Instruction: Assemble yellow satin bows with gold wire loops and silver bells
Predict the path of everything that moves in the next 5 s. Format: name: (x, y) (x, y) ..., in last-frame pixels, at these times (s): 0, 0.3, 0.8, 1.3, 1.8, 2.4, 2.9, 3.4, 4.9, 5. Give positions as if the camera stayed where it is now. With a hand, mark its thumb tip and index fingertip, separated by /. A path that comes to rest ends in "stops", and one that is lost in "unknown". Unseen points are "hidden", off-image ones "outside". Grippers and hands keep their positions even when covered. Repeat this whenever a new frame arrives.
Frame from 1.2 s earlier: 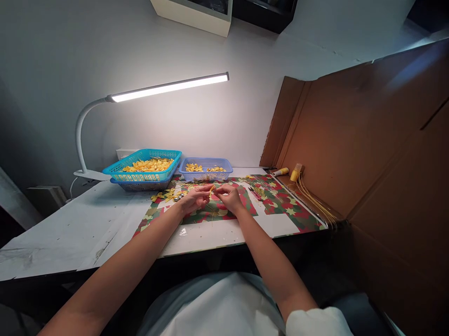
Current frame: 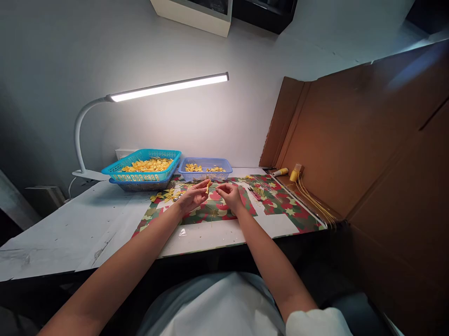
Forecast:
left hand: (208, 191)/(210, 181) (208, 191)/(209, 183) (208, 192)/(211, 183) (208, 194)/(212, 182) (208, 194)/(212, 181) (208, 193)/(212, 181) (208, 193)/(213, 182) (209, 195)/(212, 186) (217, 197)/(217, 188) (217, 197)/(218, 189)

